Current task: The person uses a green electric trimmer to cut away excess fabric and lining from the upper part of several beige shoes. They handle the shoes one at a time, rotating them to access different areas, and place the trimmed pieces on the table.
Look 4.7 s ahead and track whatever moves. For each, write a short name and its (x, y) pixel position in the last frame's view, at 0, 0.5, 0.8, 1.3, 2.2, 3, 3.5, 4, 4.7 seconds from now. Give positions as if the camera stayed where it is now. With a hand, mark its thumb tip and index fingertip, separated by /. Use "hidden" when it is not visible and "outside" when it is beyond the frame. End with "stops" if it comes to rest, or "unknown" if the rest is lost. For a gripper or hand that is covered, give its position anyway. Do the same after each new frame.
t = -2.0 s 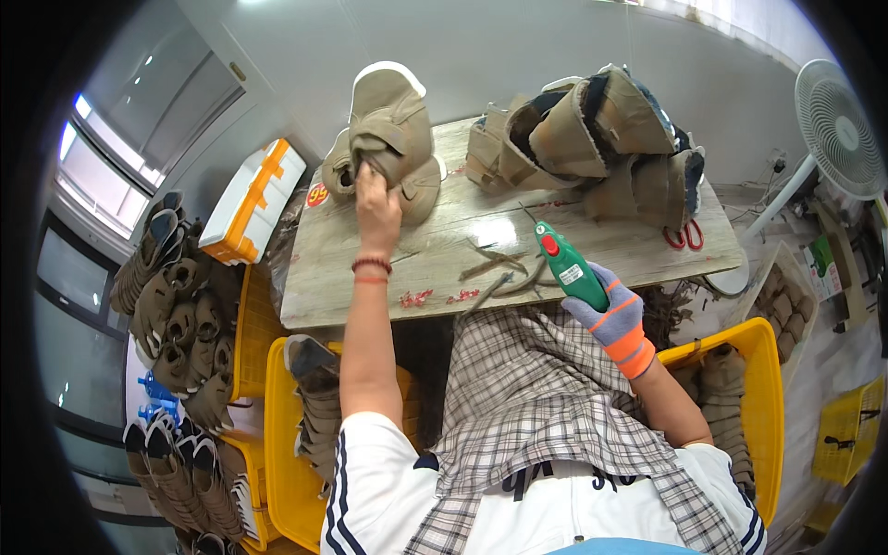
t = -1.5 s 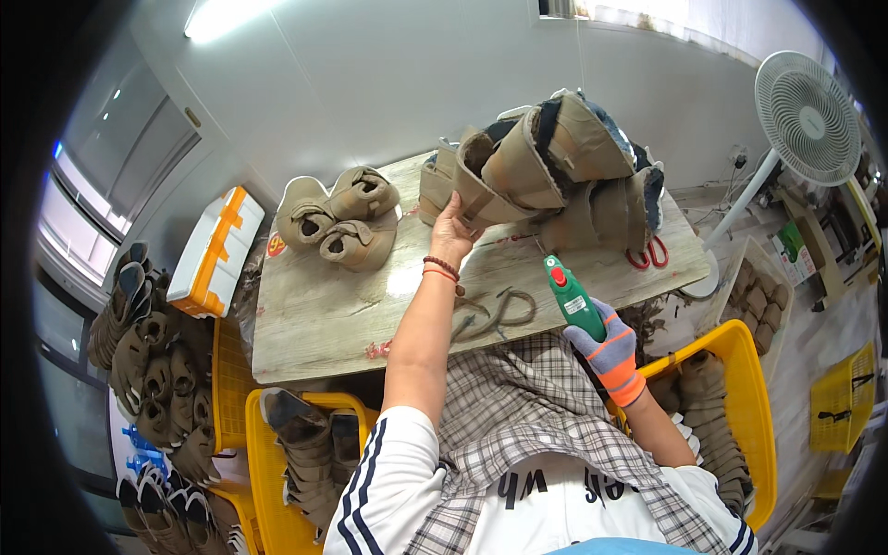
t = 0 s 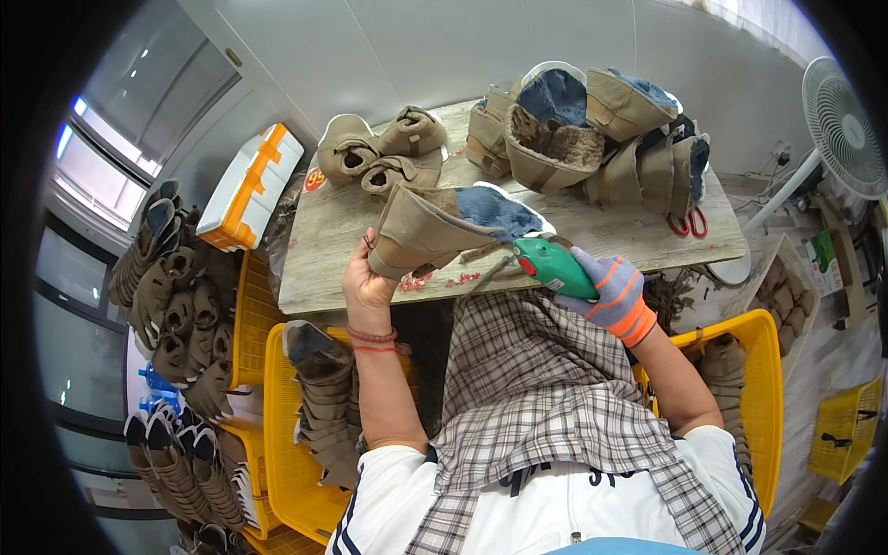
green electric trimmer: (554, 268) (535, 271) (521, 264) (537, 241) (611, 240) (577, 261) (566, 263) (541, 249) (535, 231)
beige shoe upper: (437, 228) (436, 218) (411, 204) (413, 170) (406, 120) stops
beige shoe upper: (552, 135) (552, 135) (552, 135) (552, 135) (545, 128) (450, 211) (468, 216) (438, 187) (440, 178)
left hand: (367, 232)/(382, 220) (358, 239)/(375, 218) (357, 248)/(369, 218) (448, 248)/(443, 234) (520, 148)/(521, 136) (384, 204)/(405, 192) (403, 207)/(421, 196) (396, 219)/(402, 191) (455, 244)/(456, 230)
right hand: (563, 298)/(577, 248) (542, 304)/(559, 252) (527, 304)/(539, 249) (538, 281)/(558, 237) (605, 271)/(627, 241) (582, 294)/(603, 247) (571, 295)/(591, 247) (545, 288)/(562, 237) (536, 270)/(550, 228)

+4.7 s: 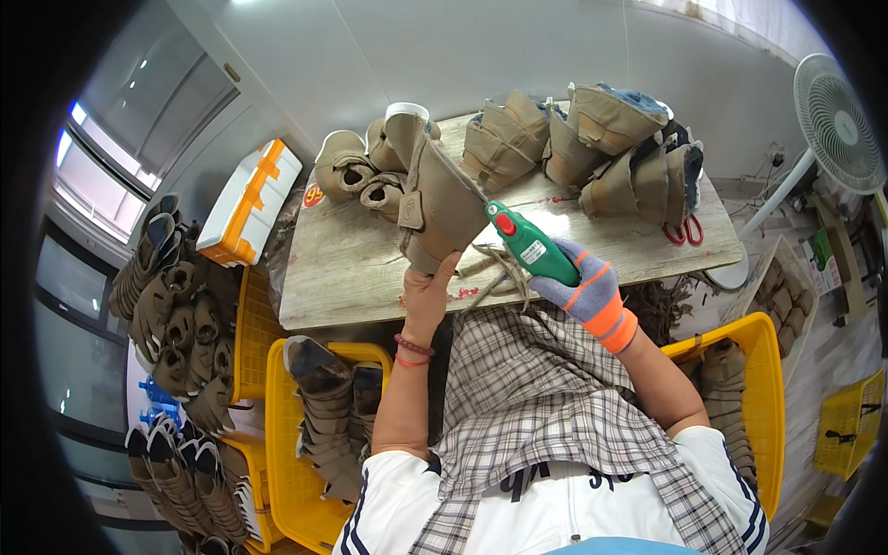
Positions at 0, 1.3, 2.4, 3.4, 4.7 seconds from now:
green electric trimmer: (531, 246) (619, 247) (563, 287) (537, 274) (567, 222)
beige shoe upper: (437, 194) (410, 137) stops
beige shoe upper: (493, 158) (504, 150) (440, 248) (442, 220) (491, 211)
left hand: (453, 259)/(454, 246) (479, 154)/(486, 166) (375, 243)/(389, 234) (397, 252)/(409, 230) (503, 300)/(513, 283)
right hand: (533, 284)/(546, 242) (611, 272)/(622, 259) (568, 316)/(583, 273) (542, 311)/(555, 263) (565, 259)/(579, 231)

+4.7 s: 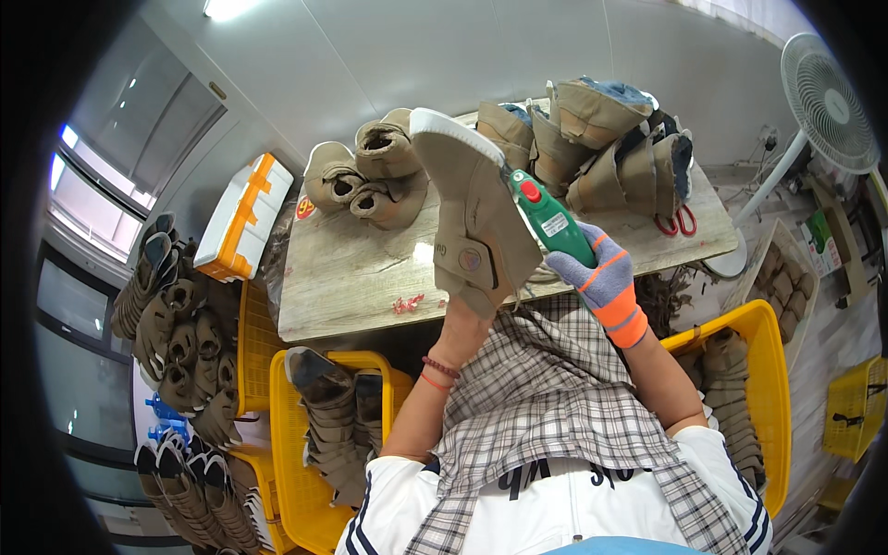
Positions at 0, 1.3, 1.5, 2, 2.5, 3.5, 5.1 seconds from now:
green electric trimmer: (551, 222) (569, 249) (553, 268) (552, 284) (544, 285) (541, 245) (602, 229)
beige shoe upper: (476, 215) (454, 107) stops
beige shoe upper: (505, 144) (436, 214) (431, 240) (440, 248) (443, 242) (442, 191) (421, 117)
beige shoe upper: (505, 119) (505, 119) (505, 119) (505, 119) (505, 119) (505, 119) (493, 145)
left hand: (493, 303)/(502, 285) (384, 219)/(397, 207) (375, 240)/(391, 230) (384, 248)/(399, 239) (394, 255)/(408, 233) (470, 281)/(471, 267) (469, 157)/(469, 153)
right hand: (549, 259)/(563, 230) (568, 281)/(589, 245) (563, 298)/(576, 256) (562, 312)/(574, 269) (550, 314)/(564, 269) (543, 286)/(557, 245) (596, 257)/(608, 240)

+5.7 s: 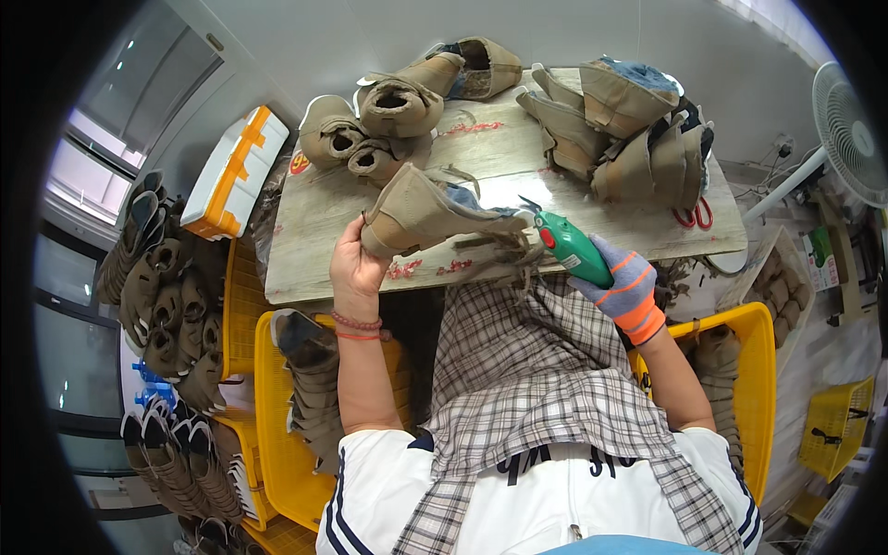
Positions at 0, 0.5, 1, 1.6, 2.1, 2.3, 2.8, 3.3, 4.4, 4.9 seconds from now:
green electric trimmer: (572, 248) (557, 268) (552, 266) (551, 242) (563, 231) (571, 227) (585, 216) (636, 200) (584, 238) (558, 242)
beige shoe upper: (423, 212) (425, 228) (450, 212) (458, 183) (466, 163) (474, 157) (503, 182) (431, 27) (453, 73) (453, 73)
beige shoe upper: (566, 144) (566, 144) (566, 144) (566, 144) (566, 144) (566, 144) (566, 144) (566, 144) (435, 176) (363, 199)
beige shoe upper: hidden hidden hidden hidden hidden hidden hidden hidden (507, 160) (457, 228)
left hand: (359, 215)/(375, 203) (363, 226)/(376, 217) (376, 222)/(385, 207) (428, 241)/(422, 199) (471, 242)/(474, 227) (482, 248)/(487, 233) (502, 273)/(509, 253) (427, 95)/(412, 81) (374, 173)/(389, 163) (298, 207)/(316, 186)
right hand: (574, 280)/(595, 236) (565, 298)/(581, 252) (557, 299)/(578, 252) (551, 286)/(566, 233) (560, 275)/(581, 228) (566, 270)/(585, 226) (580, 259)/(592, 223) (629, 234)/(639, 212) (581, 269)/(605, 231) (558, 275)/(581, 229)

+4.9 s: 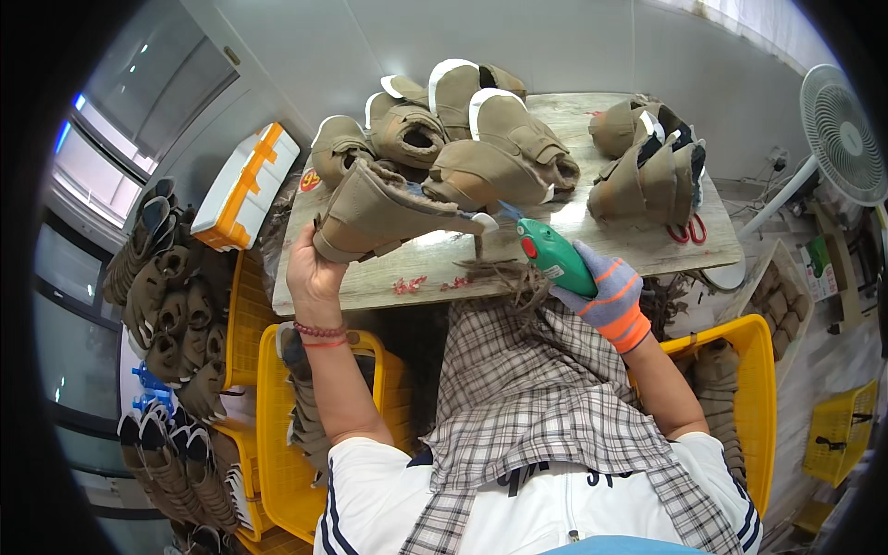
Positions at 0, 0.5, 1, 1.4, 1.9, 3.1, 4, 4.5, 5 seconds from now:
green electric trimmer: (556, 257) (534, 286) (537, 276) (568, 272) (572, 272) (580, 229) (631, 201) (613, 240) (575, 272)
beige shoe upper: (377, 212) (326, 249) (325, 233) (392, 204) (429, 197) (467, 139) (464, 59) (465, 82) (465, 82)
beige shoe upper: (480, 175) (480, 175) (480, 175) (480, 175) (480, 175) (480, 175) (480, 175) (468, 219) (447, 228)
left hand: (313, 219)/(330, 200) (239, 280)/(246, 258) (224, 279)/(233, 257) (286, 227)/(307, 203) (332, 202)/(358, 178) (466, 233)/(472, 226) (451, 128)/(437, 101) (415, 225)/(429, 225) (386, 211)/(399, 206)
right hand: (556, 288)/(577, 243) (542, 314)/(562, 262) (544, 307)/(572, 250) (574, 302)/(602, 251) (577, 305)/(603, 253) (576, 274)/(594, 224) (623, 233)/(632, 212) (608, 268)/(622, 245) (581, 303)/(601, 258)

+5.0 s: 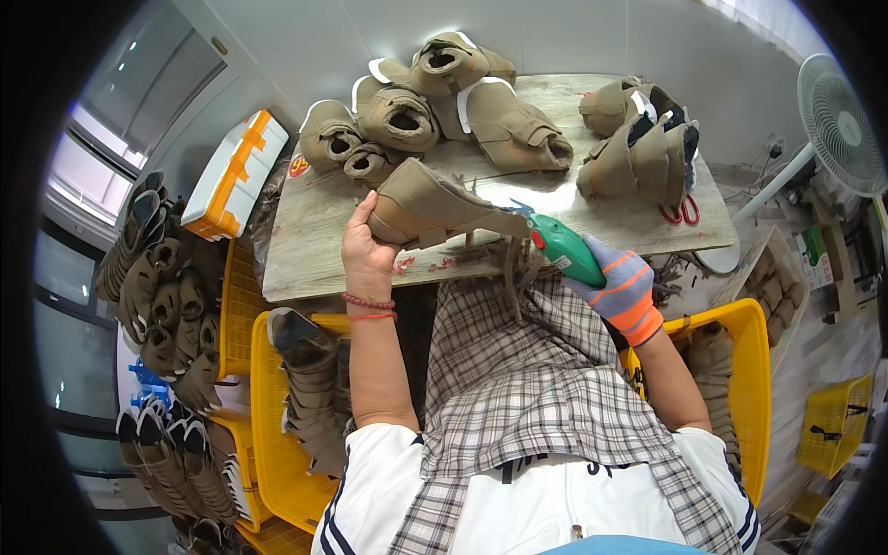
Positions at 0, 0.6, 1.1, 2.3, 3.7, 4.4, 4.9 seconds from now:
green electric trimmer: (563, 250) (545, 256) (541, 234) (572, 200) (612, 222) (623, 235) (614, 241)
beige shoe upper: (433, 207) (452, 205) (448, 184) (501, 200) (382, 70) stops
beige shoe upper: (513, 128) (513, 128) (513, 128) (513, 128) (513, 128) (478, 137) (455, 184)
left hand: (371, 192)/(384, 186) (400, 201)/(411, 189) (453, 244)/(448, 232) (487, 295)/(514, 273) (452, 106)/(457, 91) (469, 198)/(462, 190) (452, 226)/(446, 239)
right hand: (570, 282)/(590, 236) (549, 289)/(566, 241) (544, 278)/(556, 229) (572, 237)/(580, 213) (609, 248)/(615, 236) (618, 259)/(623, 246) (611, 264)/(616, 254)

